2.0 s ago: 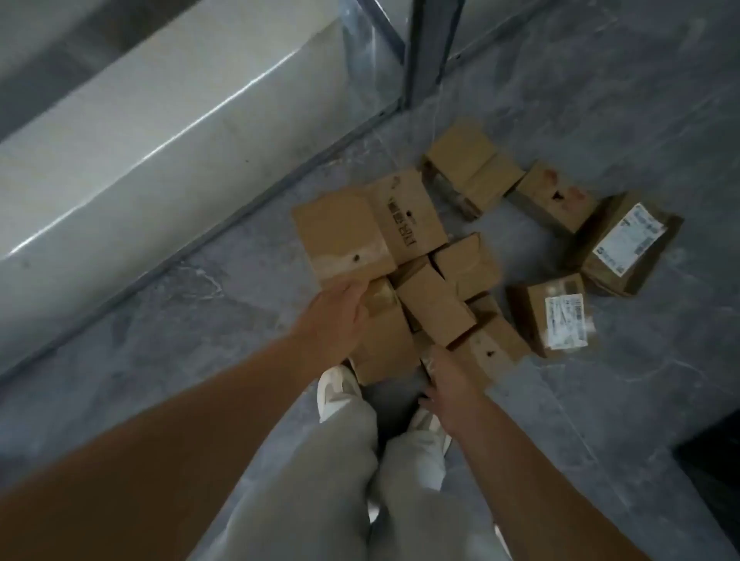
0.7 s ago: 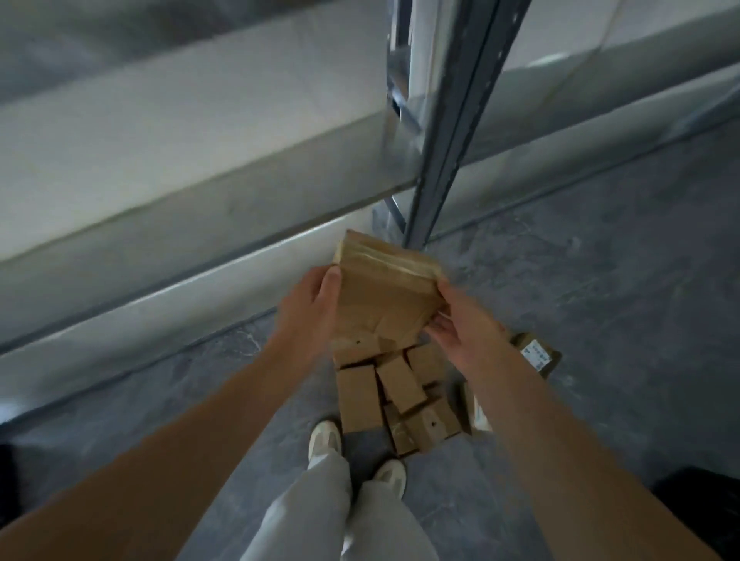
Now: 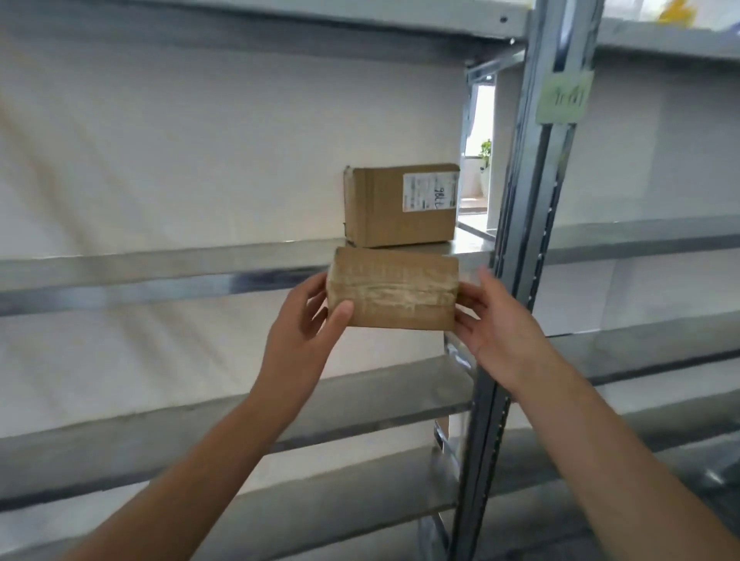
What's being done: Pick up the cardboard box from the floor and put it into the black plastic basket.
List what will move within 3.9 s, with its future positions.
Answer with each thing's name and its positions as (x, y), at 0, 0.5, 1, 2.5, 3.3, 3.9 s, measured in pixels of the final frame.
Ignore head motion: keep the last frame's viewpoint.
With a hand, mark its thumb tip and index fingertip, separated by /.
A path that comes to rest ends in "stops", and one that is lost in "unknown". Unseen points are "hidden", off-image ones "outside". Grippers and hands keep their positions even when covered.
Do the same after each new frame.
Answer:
small cardboard box with white barcode label: (393, 289) (101, 264) outside hidden hidden hidden
left hand: (348, 304)/(339, 275) (65, 338)/(35, 276) outside unknown
right hand: (472, 272)/(445, 281) (217, 245)/(210, 248) outside outside unknown

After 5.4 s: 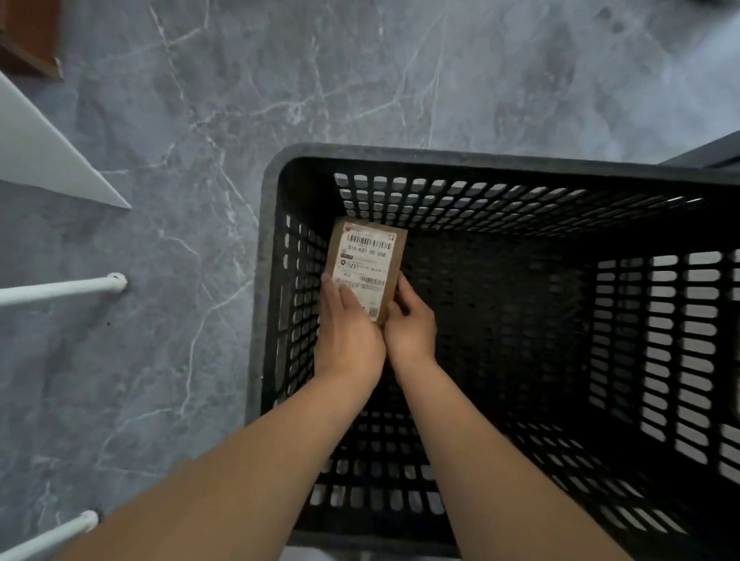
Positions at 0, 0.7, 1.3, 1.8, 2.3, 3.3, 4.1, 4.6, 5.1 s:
left hand: (365, 312)/(333, 273) (421, 272)/(387, 171) unknown
right hand: (389, 305)/(391, 271) (465, 233)/(479, 179) unknown

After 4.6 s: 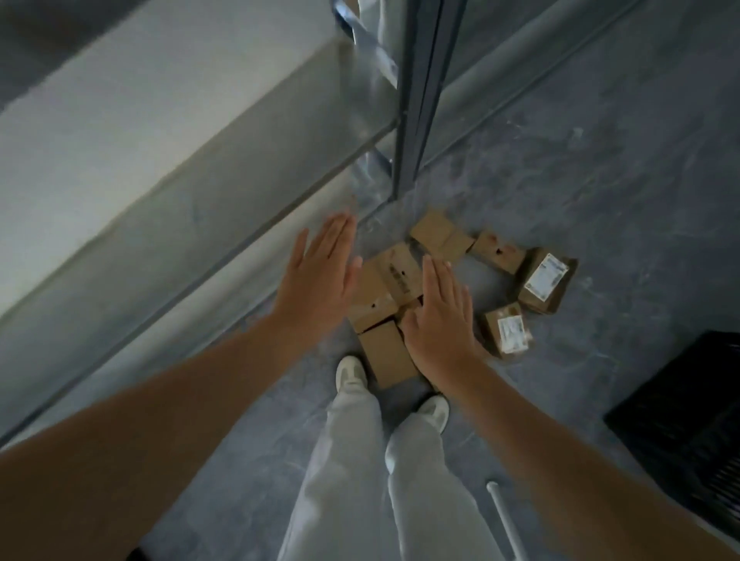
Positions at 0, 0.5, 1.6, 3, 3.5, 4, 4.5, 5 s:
cardboard box with blue-and-white label: (369, 298) (369, 298) (512, 86) hidden hidden hidden hidden outside
left hand: (355, 256)/(348, 217) (339, 279)/(340, 265) (311, 99)/(367, 52) unknown
right hand: (414, 306)/(431, 253) (376, 338)/(380, 334) (601, 201)/(568, 148) unknown

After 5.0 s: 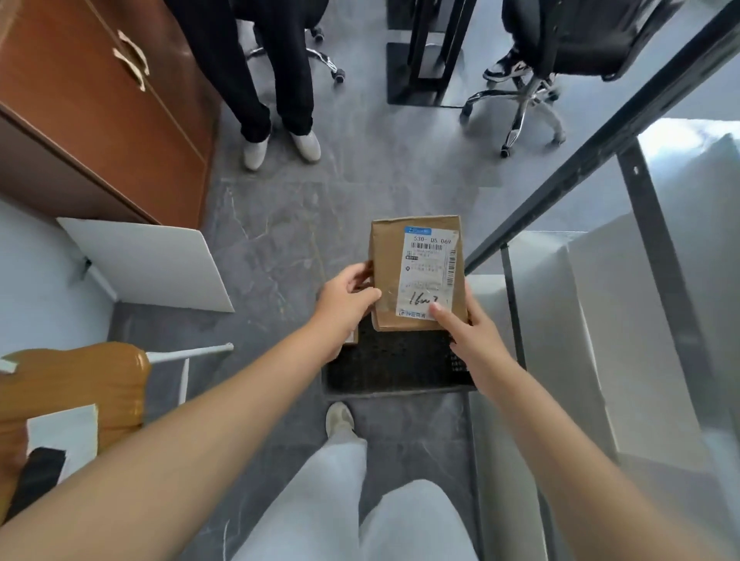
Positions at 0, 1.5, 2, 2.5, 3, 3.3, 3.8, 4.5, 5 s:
cardboard box with blue-and-white label: (417, 273) (377, 322) (387, 318) (387, 318) hidden hidden hidden hidden hidden
left hand: (376, 294)/(372, 267) (388, 348)/(376, 332) (393, 308)/(387, 286) (603, 27)/outside unknown
right hand: (428, 302)/(445, 273) (388, 335)/(398, 321) (394, 291)/(405, 272) (615, 54)/outside unknown

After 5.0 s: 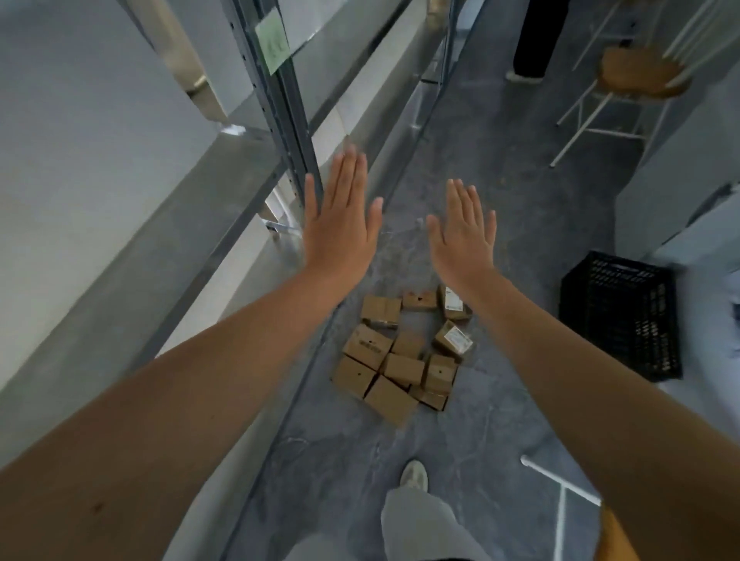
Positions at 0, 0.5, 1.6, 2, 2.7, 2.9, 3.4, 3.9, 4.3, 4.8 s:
cardboard box with scribbled label marked 7786: (391, 400) (391, 400) (390, 395) (386, 308) (295, 128) (243, 124) outside hidden hidden hidden
left hand: (373, 197)/(356, 155) (374, 309)/(372, 293) (373, 381)/(382, 375) (359, 311)/(359, 299) (214, 114)/(198, 108) (149, 154)/(127, 125) outside unknown
right hand: (435, 213)/(456, 181) (437, 335)/(448, 321) (409, 415)/(407, 410) (414, 301)/(409, 305) (363, 100)/(356, 104) (323, 113)/(317, 99) outside unknown

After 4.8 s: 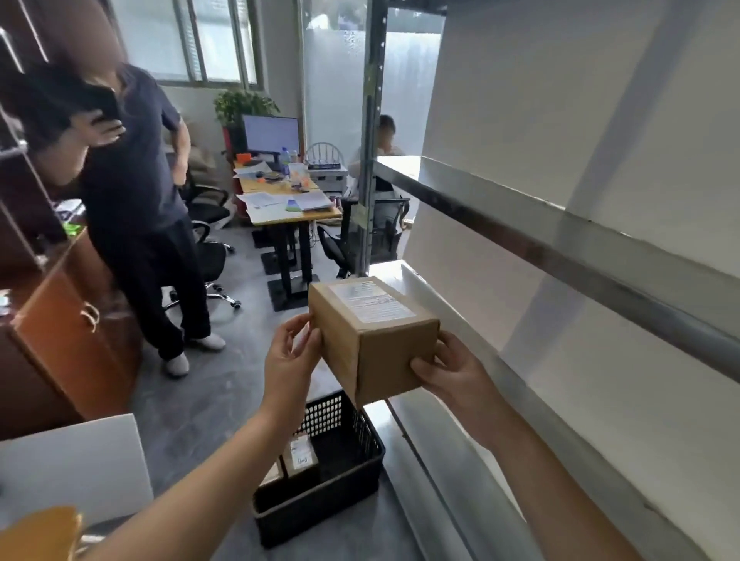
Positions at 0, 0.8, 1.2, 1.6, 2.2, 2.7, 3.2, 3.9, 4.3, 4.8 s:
cardboard box with scribbled label marked 7786: (372, 335) (275, 277) (291, 290) (294, 322) (290, 424) (288, 475) (285, 492) (283, 491) (283, 435) hidden
left hand: (323, 332)/(316, 317) (269, 292)/(269, 289) (286, 319)/(269, 303) (276, 340)/(264, 336) (273, 441)/(268, 444) (269, 487)/(267, 498) (272, 514)/(258, 510) (276, 511)/(271, 517) (274, 387)/(266, 381) (277, 213)/(267, 197)
right hand: (414, 368)/(416, 332) (311, 305)/(318, 298) (314, 314)/(315, 304) (315, 335)/(306, 325) (304, 428)/(315, 418) (301, 470)/(301, 463) (301, 493)/(304, 483) (303, 487)/(302, 489) (292, 395)/(292, 388) (300, 208)/(304, 191)

